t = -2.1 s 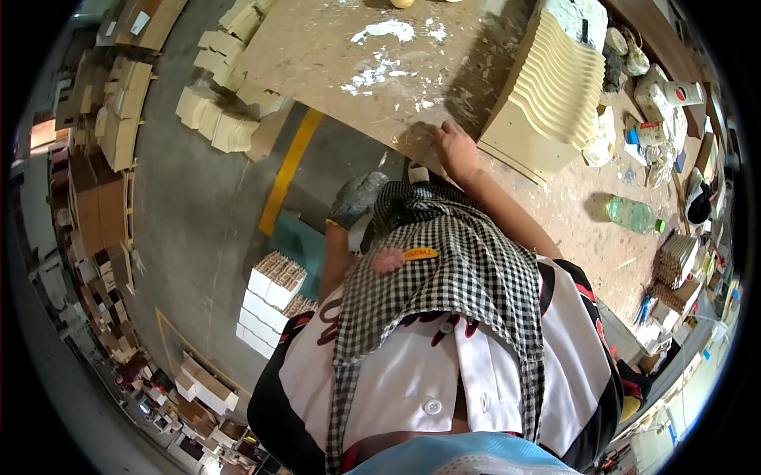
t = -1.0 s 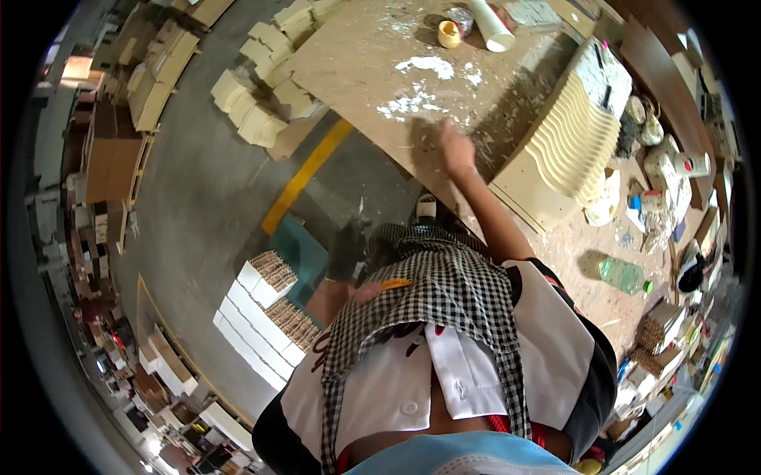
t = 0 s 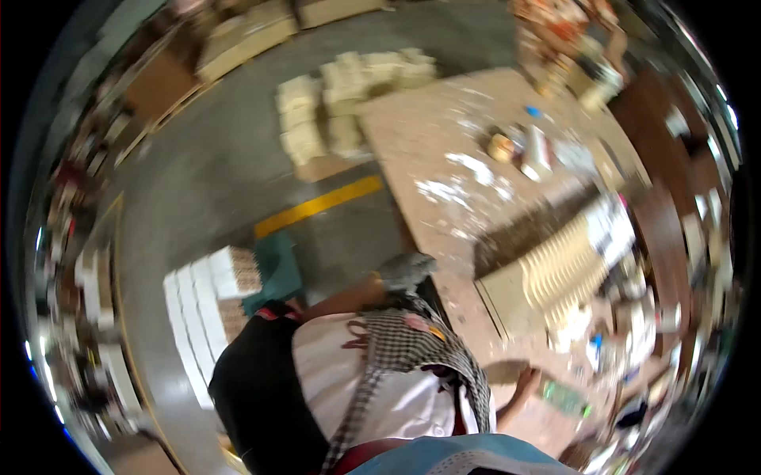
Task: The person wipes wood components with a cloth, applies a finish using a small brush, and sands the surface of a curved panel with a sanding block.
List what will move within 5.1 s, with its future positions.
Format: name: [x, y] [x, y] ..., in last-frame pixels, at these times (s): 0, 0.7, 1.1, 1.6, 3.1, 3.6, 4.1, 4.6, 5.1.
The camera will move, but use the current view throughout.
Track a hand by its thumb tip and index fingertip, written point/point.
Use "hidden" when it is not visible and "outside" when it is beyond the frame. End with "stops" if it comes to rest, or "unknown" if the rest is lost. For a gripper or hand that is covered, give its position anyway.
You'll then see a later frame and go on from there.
dark metal putty blade: hidden [507, 297] [516, 334] [505, 347] [525, 305] [508, 269] [500, 278] [505, 289] [509, 278]
small jar of orange putty: [515, 142] [515, 142] [515, 142] hidden [504, 208] [500, 253] [499, 267] stops
crumpled clear plastic cover: [517, 138] [517, 138] [517, 138] [512, 135] [484, 122] stops
left hand: [433, 265]/[429, 270] [494, 307]/[491, 317] [523, 156]/[520, 145] [507, 139]/[505, 136] [500, 218]/[512, 205] [495, 267]/[513, 225] [492, 279]/[512, 238] stops
right hand: [529, 363]/[528, 367] [507, 306]/[504, 292] [524, 336]/[525, 330] [516, 350]/[513, 345] [524, 306]/[518, 306] [503, 288]/[513, 269] [499, 294]/[505, 275] [501, 287]/[505, 281] [507, 286]/[513, 280]

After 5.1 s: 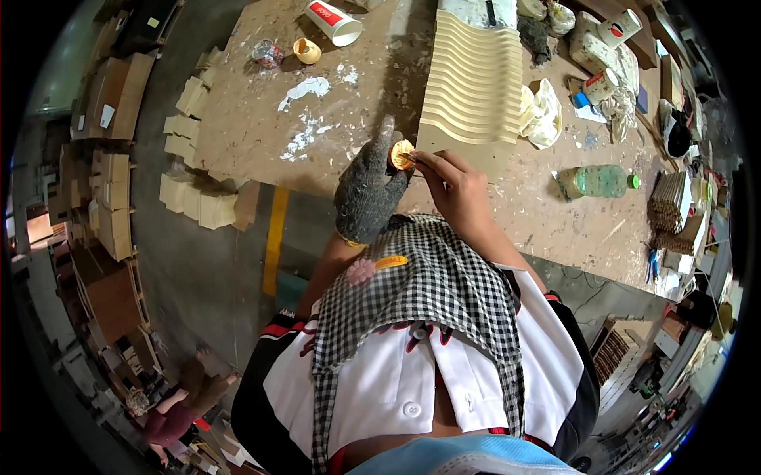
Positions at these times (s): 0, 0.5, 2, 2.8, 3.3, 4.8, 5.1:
dark metal putty blade: [415, 159] [437, 154] [541, 113] [529, 119] [528, 119] [534, 106] [530, 106]
small jar of orange putty: [402, 156] [412, 146] [444, 145] stops
left hand: [405, 169]/[380, 123] [419, 158]/[396, 111] [452, 160]/[446, 130] stops
right hand: [422, 168]/[421, 157] [437, 159]/[436, 146] [549, 121]/[547, 117] [535, 122]/[533, 120] [534, 123]/[532, 121] [538, 109]/[543, 112] [534, 109]/[539, 112]

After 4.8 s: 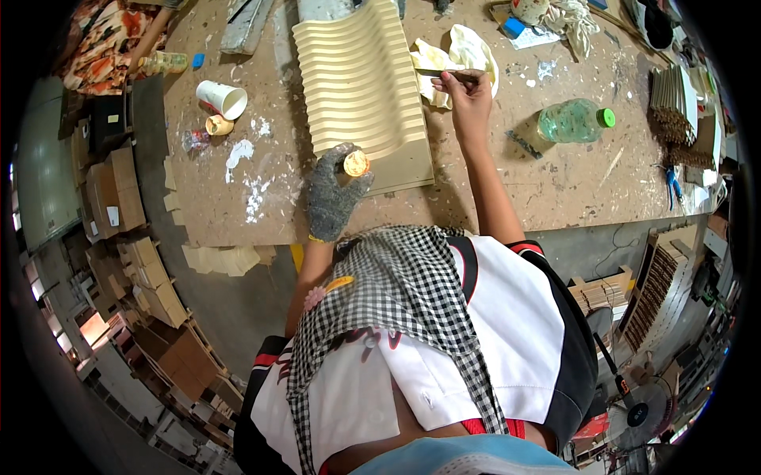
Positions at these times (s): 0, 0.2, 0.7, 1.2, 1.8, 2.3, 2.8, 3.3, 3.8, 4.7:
dark metal putty blade: [442, 74] [438, 76] [450, 101] [445, 104] [449, 103] [446, 103] [434, 104] [436, 105] [396, 98] [338, 60]
small jar of orange putty: [356, 164] [355, 164] [354, 163] [352, 164] [353, 163] [353, 164] [353, 165] [351, 165] [340, 172] [354, 169]
left hand: [369, 176]/[350, 150] [368, 176]/[349, 149] [368, 176]/[348, 150] [365, 176]/[347, 149] [368, 175]/[348, 148] [368, 176]/[348, 148] [368, 176]/[348, 150] [366, 177]/[346, 150] [355, 183]/[334, 158] [367, 179]/[349, 153]
right hand: [447, 75]/[457, 74] [443, 77]/[452, 76] [454, 101]/[465, 95] [447, 104]/[458, 100] [453, 102]/[466, 96] [451, 102]/[463, 96] [438, 105]/[452, 96] [447, 107]/[458, 101] [413, 101]/[418, 93] [332, 60]/[343, 63]

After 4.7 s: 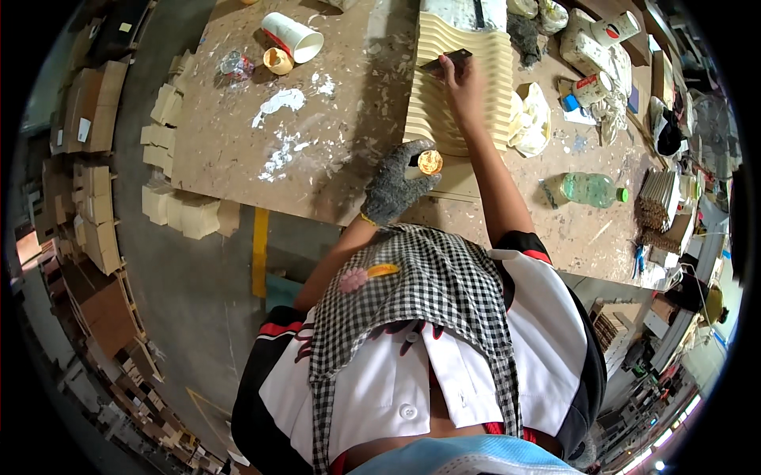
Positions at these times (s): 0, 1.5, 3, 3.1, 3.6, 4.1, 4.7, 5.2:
dark metal putty blade: [446, 61] [443, 61] [433, 90] [435, 90] [434, 91] [436, 126] stops
small jar of orange putty: [428, 163] [429, 163] [429, 163] [428, 164] [426, 165] [389, 175] [402, 174] [402, 175]
left hand: [438, 177]/[428, 146] [440, 178]/[429, 144] [439, 178]/[428, 142] [439, 177]/[428, 141] [437, 178]/[427, 143] [403, 182]/[388, 153] [415, 179]/[401, 149] [415, 179]/[400, 149]
right hand: [442, 58]/[446, 65] [438, 61]/[446, 67] [429, 86]/[439, 92] [430, 87]/[440, 92] [432, 88]/[442, 94] [437, 112]/[441, 113] [432, 110]/[437, 114] [432, 114]/[438, 117]

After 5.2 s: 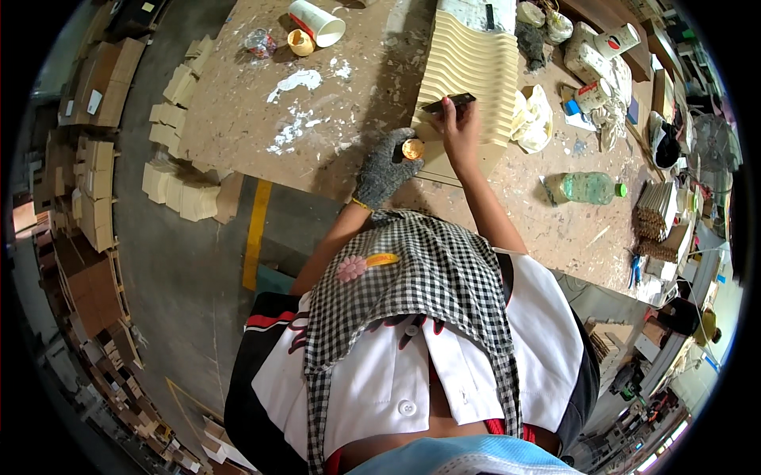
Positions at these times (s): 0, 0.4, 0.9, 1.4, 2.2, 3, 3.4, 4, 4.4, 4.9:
dark metal putty blade: [449, 103] [422, 127] [387, 128] [380, 125] [407, 98] [340, 69] [322, 73] stops
small jar of orange putty: [411, 150] [392, 138] [340, 116] [329, 82] [320, 80] stops
crumpled clear plastic cover: [259, 43] [259, 43] [259, 43] [259, 43] [319, 75] stops
small blue plastic scraper: [572, 107] [572, 107] [572, 107] [572, 107] [572, 107] [572, 107] [572, 107] [574, 102] [434, 82] [288, 123]
left hand: [421, 162]/[409, 133] [400, 150]/[381, 118] [347, 125]/[333, 109] [337, 86]/[324, 74] [340, 87]/[315, 58] [316, 120]/[283, 96] [273, 181]/[252, 171] [345, 212]/[332, 196] [378, 144]/[348, 108] [314, 128]/[297, 112]
right hand: [442, 101]/[448, 105] [423, 121]/[429, 123] [393, 138]/[397, 130] [382, 132]/[388, 127] [426, 107]/[423, 104] [338, 76]/[347, 68] [535, 79]/[536, 69] [567, 102]/[579, 102] [444, 94]/[440, 70] [325, 51]/[326, 35]

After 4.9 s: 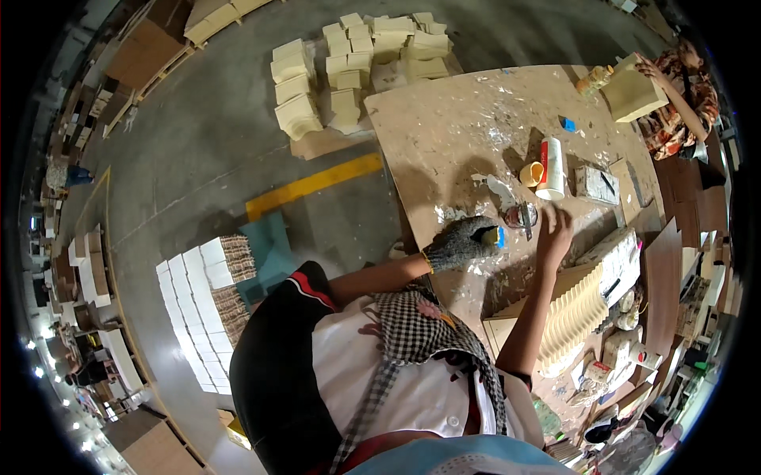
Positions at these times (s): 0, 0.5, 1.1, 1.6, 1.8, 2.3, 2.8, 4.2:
small blue plastic scraper: [493, 236] [473, 198] [503, 181] [517, 177] [526, 174] [534, 172] [535, 174] [492, 184]
left hand: [494, 253]/[495, 226] [471, 215]/[475, 194] [496, 195]/[497, 172] [510, 189]/[508, 165] [517, 182]/[518, 156] [527, 182]/[527, 149] [530, 185]/[524, 149] [489, 197]/[480, 161]
right hand: [545, 212]/[555, 203] [547, 193]/[555, 189] [537, 184]/[538, 182] [542, 182]/[543, 180] [558, 194]/[556, 197] [555, 202]/[551, 201] [562, 203]/[555, 202] [548, 186]/[557, 182]

